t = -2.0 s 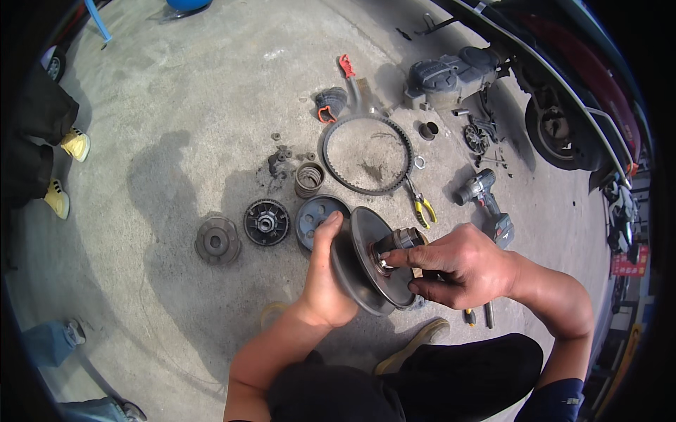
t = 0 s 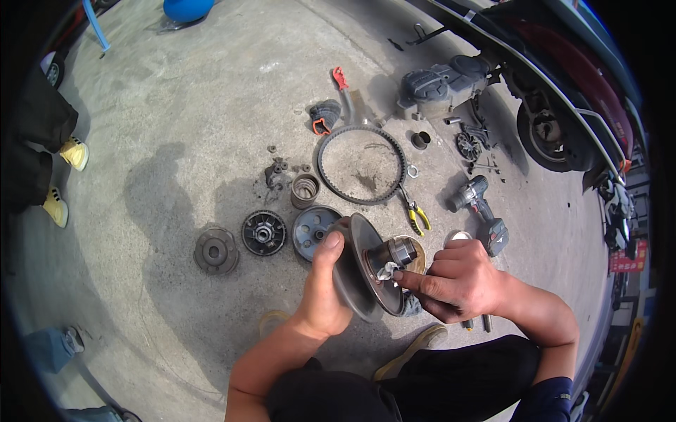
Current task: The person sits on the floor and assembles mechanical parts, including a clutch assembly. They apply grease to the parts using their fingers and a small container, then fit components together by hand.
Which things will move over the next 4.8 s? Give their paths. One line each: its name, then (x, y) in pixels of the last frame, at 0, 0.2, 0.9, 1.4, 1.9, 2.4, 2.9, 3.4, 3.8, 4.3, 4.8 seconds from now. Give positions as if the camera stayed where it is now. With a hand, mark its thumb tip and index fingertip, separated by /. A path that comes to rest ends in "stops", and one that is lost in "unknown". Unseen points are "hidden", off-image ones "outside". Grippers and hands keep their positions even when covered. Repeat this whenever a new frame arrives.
metal clutch pulley assembly: (371, 266) (369, 267) (368, 267) (367, 266) (368, 267) (367, 267) (368, 267) (351, 259) (349, 256) (350, 256) (342, 253)
left hand: (327, 229)/(370, 228) (323, 231)/(367, 227) (319, 229)/(370, 230) (315, 224)/(373, 230) (315, 224)/(370, 231) (317, 225)/(373, 230) (317, 225)/(372, 229) (282, 236)/(334, 209) (278, 247)/(321, 198) (282, 258)/(319, 194) (266, 249)/(312, 197)
right hand: (429, 288)/(394, 275) (419, 302)/(392, 261) (417, 300)/(382, 283) (418, 292)/(386, 280) (424, 281)/(387, 278) (421, 300)/(383, 277) (423, 297)/(398, 287) (439, 272)/(421, 252) (403, 289)/(380, 273) (408, 294)/(380, 276) (431, 311)/(387, 286)

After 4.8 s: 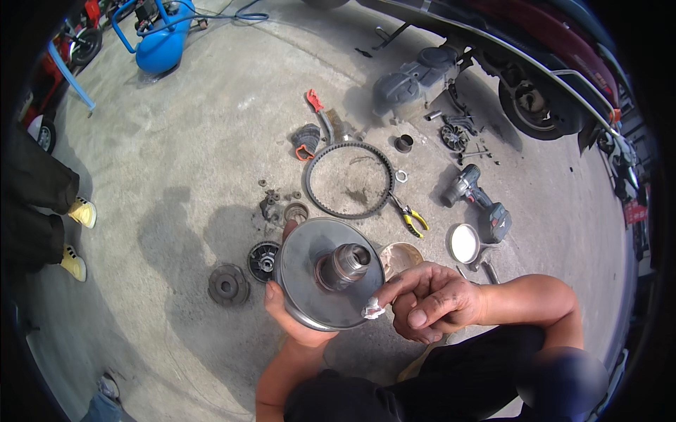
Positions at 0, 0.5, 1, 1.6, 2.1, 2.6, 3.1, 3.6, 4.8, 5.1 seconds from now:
metal clutch pulley assembly: (330, 273) (317, 267) (319, 271) (325, 274) (321, 270) (335, 269) (328, 273) (330, 274) (336, 278) (335, 279)
left hand: (259, 280)/(295, 226) (250, 273)/(299, 228) (243, 279)/(290, 233) (270, 307)/(280, 225) (244, 276)/(298, 227) (276, 265)/(323, 231) (304, 296)/(296, 226) (305, 291)/(300, 229) (310, 291)/(309, 232) (310, 294)/(308, 233)
right hand: (415, 316)/(371, 298) (412, 282)/(379, 263) (402, 296)/(382, 214) (398, 284)/(376, 230) (413, 280)/(384, 223) (415, 257)/(378, 227) (397, 313)/(357, 248) (375, 331)/(350, 257) (388, 312)/(358, 268) (389, 310)/(360, 272)

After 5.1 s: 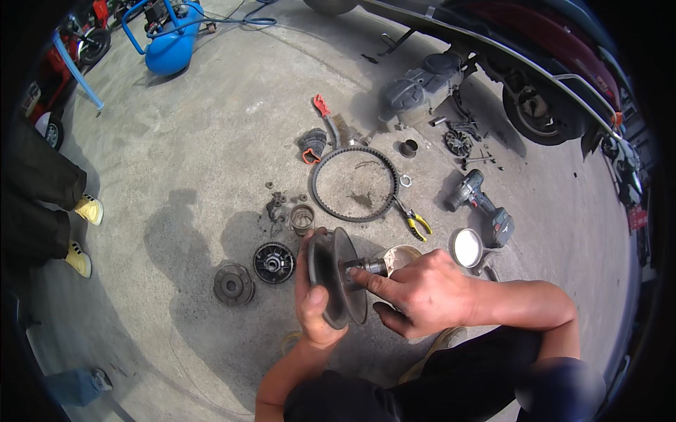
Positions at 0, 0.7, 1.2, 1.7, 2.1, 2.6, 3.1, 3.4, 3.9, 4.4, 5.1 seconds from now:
metal clutch pulley assembly: (339, 277) (340, 280) (340, 278) (344, 281) (347, 283) (345, 283) (343, 281) (322, 279) (305, 276) (310, 275) (318, 275)
left hand: (314, 291)/(313, 233) (315, 291)/(317, 234) (313, 284)/(314, 233) (321, 293)/(323, 235) (327, 297)/(328, 236) (321, 294)/(325, 235) (320, 291)/(321, 235) (271, 285)/(300, 235) (246, 278)/(282, 238) (255, 277)/(286, 234) (270, 277)/(295, 232)
right hand: (391, 309)/(363, 271) (402, 294)/(372, 268) (398, 298)/(372, 273) (387, 286)/(376, 280) (382, 295)/(372, 279) (400, 308)/(371, 276) (388, 312)/(371, 275) (420, 264)/(410, 232) (425, 281)/(421, 277) (420, 270)/(422, 275) (427, 270)/(410, 265)

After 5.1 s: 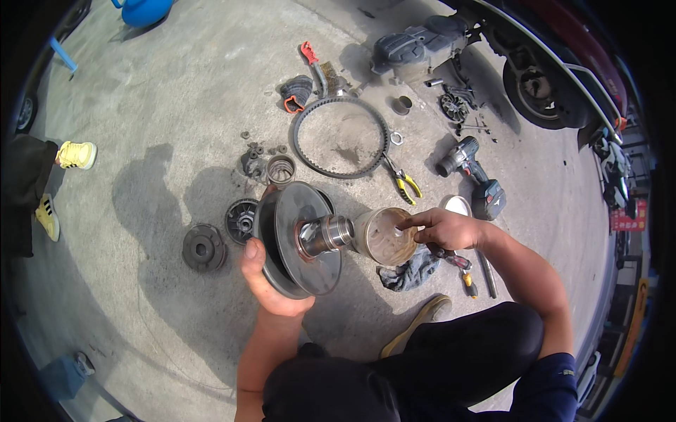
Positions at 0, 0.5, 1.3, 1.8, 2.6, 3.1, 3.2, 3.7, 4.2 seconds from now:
left hand: (242, 242)/(274, 187) (243, 246)/(275, 187) (251, 242)/(280, 191) (235, 242)/(276, 189) (244, 242)/(278, 189) (250, 245)/(279, 190) (248, 246)/(277, 190) (250, 239)/(280, 186) (258, 231)/(283, 187)
right hand: (418, 237)/(399, 230) (423, 254)/(426, 251) (423, 257)/(403, 243) (433, 284)/(412, 259) (429, 276)/(416, 255) (428, 250)/(406, 225) (429, 249)/(405, 225) (427, 257)/(402, 236) (426, 254)/(406, 216)

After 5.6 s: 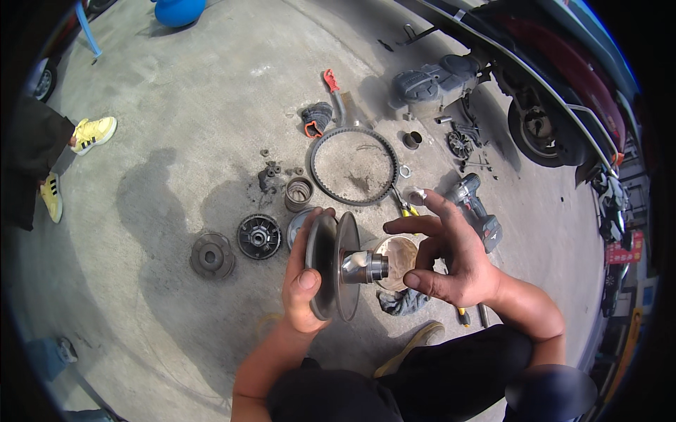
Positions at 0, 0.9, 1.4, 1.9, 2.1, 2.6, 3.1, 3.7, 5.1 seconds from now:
metal clutch pulley assembly: (337, 266) (342, 263) (343, 264) (343, 264) (342, 264) (340, 260) (349, 255) (344, 258) (364, 281)
left hand: (305, 269)/(319, 210) (316, 264)/(325, 210) (312, 259)/(328, 211) (311, 257)/(328, 209) (310, 253)/(328, 212) (308, 251)/(329, 214) (291, 242)/(345, 222) (285, 239)/(325, 214) (306, 290)/(348, 211)
right hand: (408, 283)/(411, 198) (399, 319)/(392, 294) (411, 330)/(408, 284) (403, 322)/(391, 277) (404, 329)/(404, 279) (414, 334)/(408, 279) (471, 215)/(459, 184) (438, 214)/(427, 177) (401, 346)/(432, 237)

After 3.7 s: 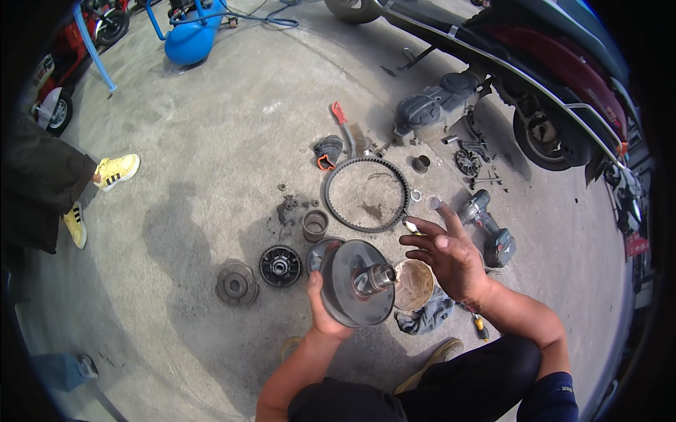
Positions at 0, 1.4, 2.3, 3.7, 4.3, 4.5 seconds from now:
metal clutch pulley assembly: (358, 283) (372, 302) (368, 307) (371, 306) stops
left hand: (303, 268)/(339, 243) (320, 312)/(357, 241) (319, 332)/(354, 242) (335, 336)/(361, 243) (344, 333)/(364, 244) (344, 332)/(364, 244)
right hand: (440, 237)/(431, 201) (410, 360)/(425, 261) (417, 378)/(429, 260) (422, 373)/(436, 248) (421, 378)/(450, 251) (413, 377)/(444, 268)

